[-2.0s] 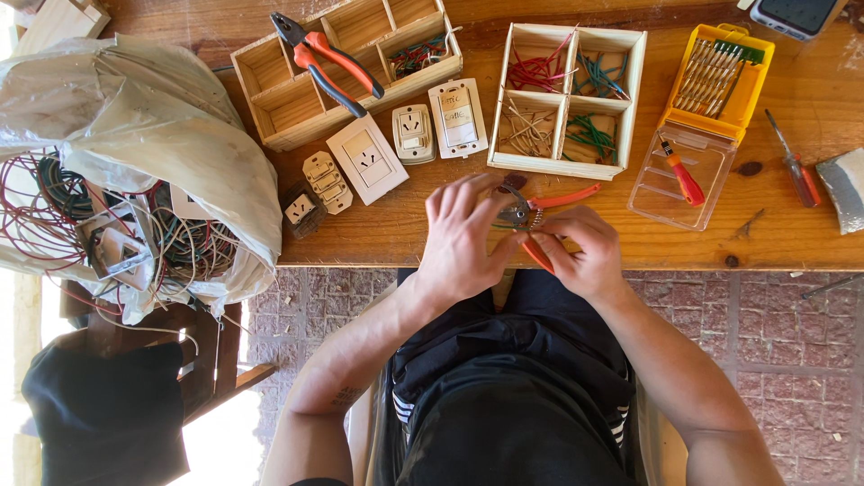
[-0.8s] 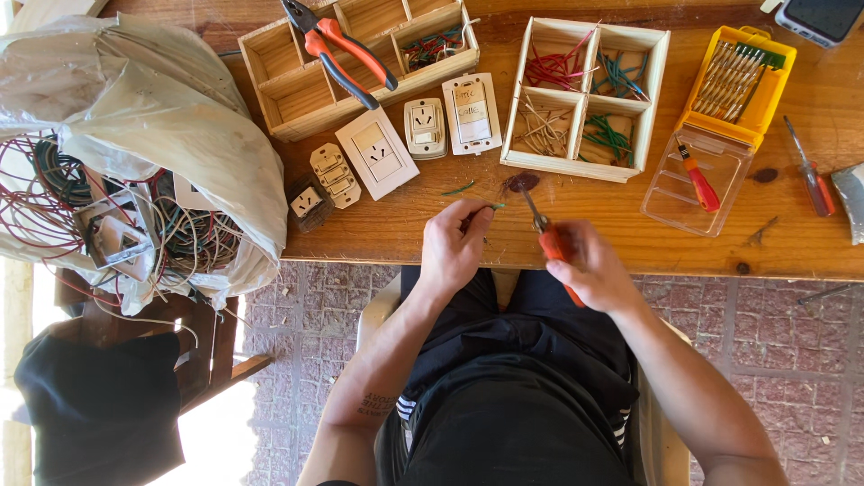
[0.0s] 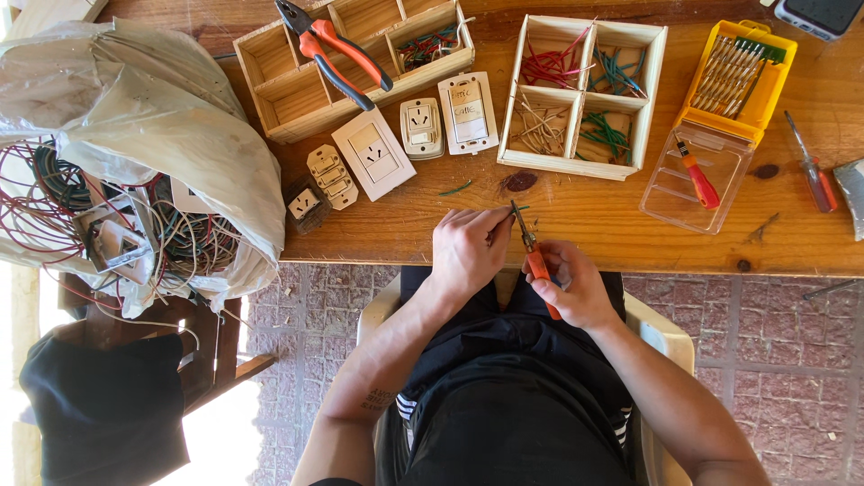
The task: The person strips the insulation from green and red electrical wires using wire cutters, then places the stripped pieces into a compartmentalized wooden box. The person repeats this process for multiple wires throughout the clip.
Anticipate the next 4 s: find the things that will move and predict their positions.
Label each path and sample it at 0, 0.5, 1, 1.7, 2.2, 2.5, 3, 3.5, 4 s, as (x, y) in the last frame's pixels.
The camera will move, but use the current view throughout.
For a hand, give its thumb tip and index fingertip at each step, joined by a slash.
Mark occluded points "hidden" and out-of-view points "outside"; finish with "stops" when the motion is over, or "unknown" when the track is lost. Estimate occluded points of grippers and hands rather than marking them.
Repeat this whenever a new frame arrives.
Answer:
orange-handled wire cutters: (533, 252) (539, 254) (538, 254) (539, 256) (539, 255) (538, 226) (531, 202) stops
short green wire: (514, 211) (523, 209) (523, 208) (523, 211) (521, 209) (500, 189) (504, 207) (508, 226) hidden
left hand: (507, 218)/(511, 213) (510, 211)/(512, 211) (513, 211)/(513, 212) (515, 211)/(520, 223) (516, 213)/(522, 228) (496, 193)/(497, 189) (515, 216)/(517, 212) (503, 225)/(506, 225) (306, 195)/(318, 199)
right hand: (533, 284)/(534, 245) (538, 282)/(541, 246) (537, 282)/(537, 249) (540, 284)/(540, 252) (540, 285)/(539, 252) (532, 269)/(562, 215) (530, 222)/(525, 204) (522, 228)/(524, 226) (550, 155)/(554, 162)

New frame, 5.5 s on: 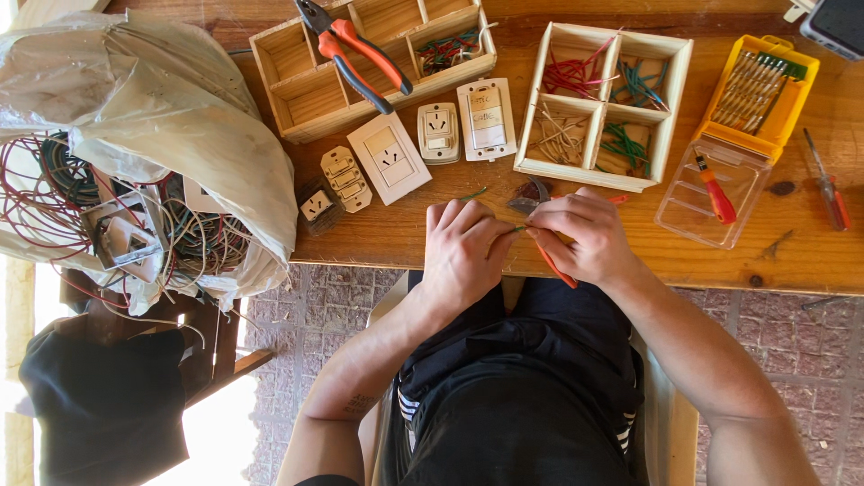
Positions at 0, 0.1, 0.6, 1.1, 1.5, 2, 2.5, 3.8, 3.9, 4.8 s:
orange-handled wire cutters: (544, 207) (544, 207) (544, 207) (544, 207) (544, 207) (544, 207) (544, 207) (544, 207) (544, 207) (538, 264)
short green wire: (520, 228) (519, 231) (564, 248) (582, 252) (583, 236) (579, 232) (591, 221) hidden hidden hidden
short green wire: (474, 193) (474, 193) (474, 193) (474, 193) (474, 193) (474, 193) (474, 193) (476, 192) (474, 196) (511, 212)
left hand: (517, 234)/(509, 234) (531, 241)/(522, 221) (557, 244)/(537, 251) (579, 244)/(556, 254) (580, 231)/(555, 245) (571, 229)/(561, 236) (580, 222)/(567, 221) (474, 209)/(469, 188) (469, 202)/(464, 203) (496, 219)/(500, 211)
right hand: (528, 226)/(527, 223) (539, 231)/(538, 228) (571, 247)/(572, 248) (586, 248)/(587, 252) (587, 237)/(589, 241) (586, 236)/(589, 237) (604, 224)/(601, 225) (538, 256)/(589, 192) (542, 259)/(586, 197) (544, 285)/(523, 274)

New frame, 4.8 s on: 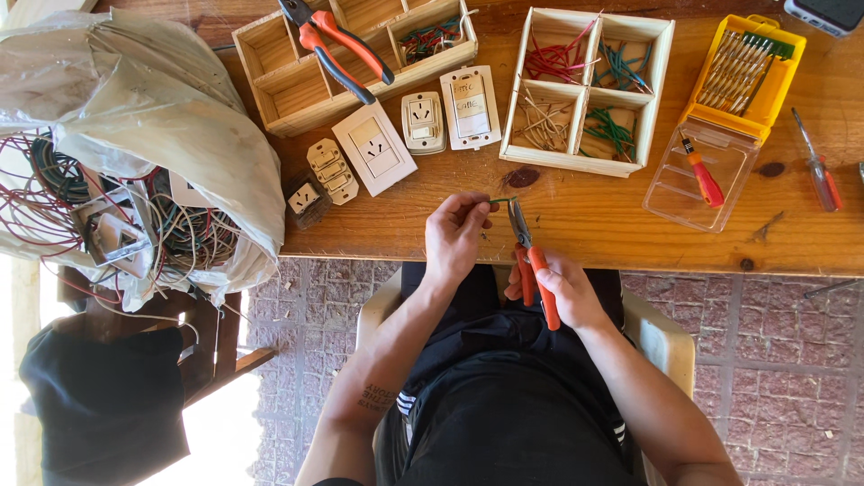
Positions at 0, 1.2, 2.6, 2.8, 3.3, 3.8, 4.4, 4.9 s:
orange-handled wire cutters: (528, 252) (542, 260) (545, 263) (546, 262) (537, 260) (527, 208) (530, 198) (530, 198)
short green wire: (499, 200) (528, 221) (535, 217) (536, 215) (515, 205) (494, 195) (543, 227) (544, 231)
left hand: (484, 207)/(488, 200) (526, 223)/(526, 220) (525, 214)/(525, 234) (527, 219)/(528, 217) (475, 170)/(490, 194) (498, 191)/(500, 192) (538, 223)/(532, 224) (529, 221)/(527, 244)
right hand: (533, 272)/(513, 262) (541, 279)/(527, 274) (545, 287)/(538, 265) (547, 286)/(537, 266) (537, 279)/(529, 266) (526, 230)/(546, 183) (545, 222)/(541, 245) (551, 232)/(547, 232)

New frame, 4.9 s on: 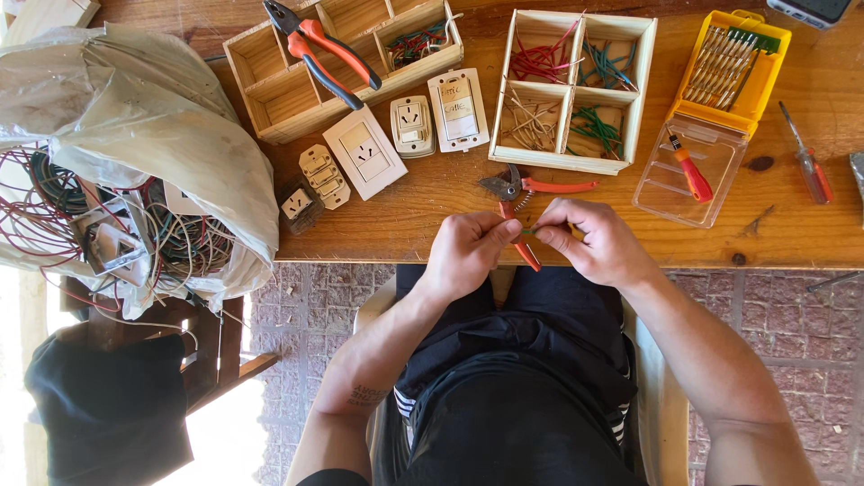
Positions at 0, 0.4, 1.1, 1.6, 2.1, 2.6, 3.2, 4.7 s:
short green wire: (528, 229) (445, 200) (453, 216) (473, 208) (508, 216) (520, 226) (516, 230) (478, 191)
left hand: (513, 220)/(513, 243) (435, 192)/(446, 204) (450, 207)/(451, 225) (465, 197)/(476, 218) (501, 216)/(502, 210) (514, 229)/(513, 227) (510, 231)/(498, 234) (483, 206)/(485, 198)
right hand: (536, 231)/(532, 231) (597, 197)/(601, 191) (422, 36)/(421, 28) (482, 210)/(476, 203) (519, 214)/(521, 206) (528, 222)/(532, 217) (531, 227)/(535, 226) (494, 251)/(546, 179)

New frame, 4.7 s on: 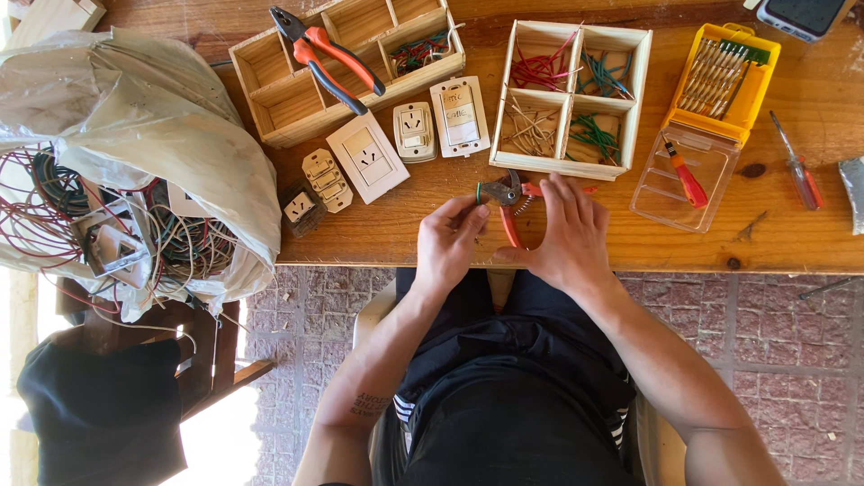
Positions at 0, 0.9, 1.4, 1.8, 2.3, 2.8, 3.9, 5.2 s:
orange-handled wire cutters: (518, 201) (529, 248) (530, 248) (533, 254) (533, 254) (534, 250) (530, 253) (514, 207)
short green wire: (479, 194) (501, 208) (503, 211) (513, 209) (511, 207) (509, 204) (498, 201) (521, 247)
left hand: (484, 209)/(486, 202) (495, 214)/(498, 215) (504, 219)/(498, 206) (507, 214)/(513, 231) (502, 211)/(508, 227) (509, 214)/(500, 204) (490, 211)/(487, 206) (514, 242)/(518, 253)
right hand: (495, 253)/(546, 184) (535, 290)/(527, 235) (534, 289)/(528, 239) (534, 295)/(533, 245) (532, 296)/(535, 245) (533, 293)/(534, 245) (528, 295)/(530, 248) (526, 246)/(526, 244)

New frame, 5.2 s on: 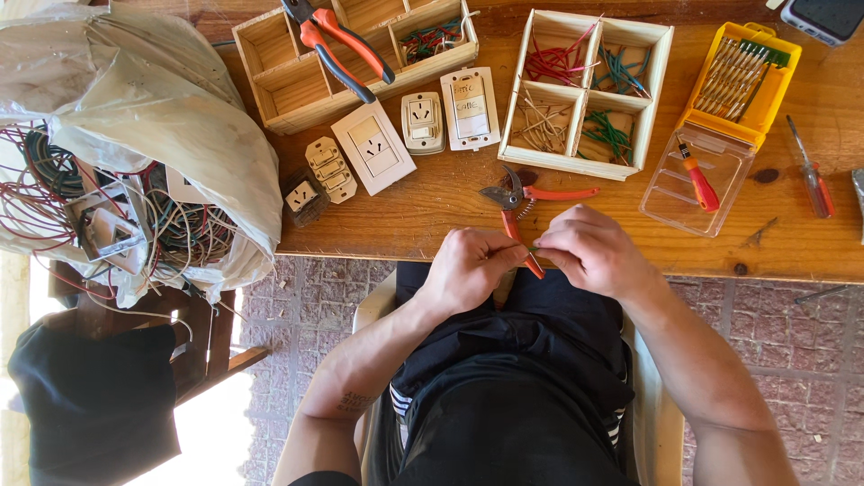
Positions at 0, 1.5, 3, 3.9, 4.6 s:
short green wire: (532, 248) (495, 235) (564, 226) hidden (598, 156)
left hand: (525, 243)/(528, 254) (483, 226)/(497, 249) (563, 224)/(548, 224) (539, 218)/(537, 189) (477, 217)/(478, 204)
right hand: (536, 247)/(537, 245) (502, 236)/(501, 231) (564, 223)/(567, 222) (584, 204)/(581, 202) (616, 148)/(631, 173)

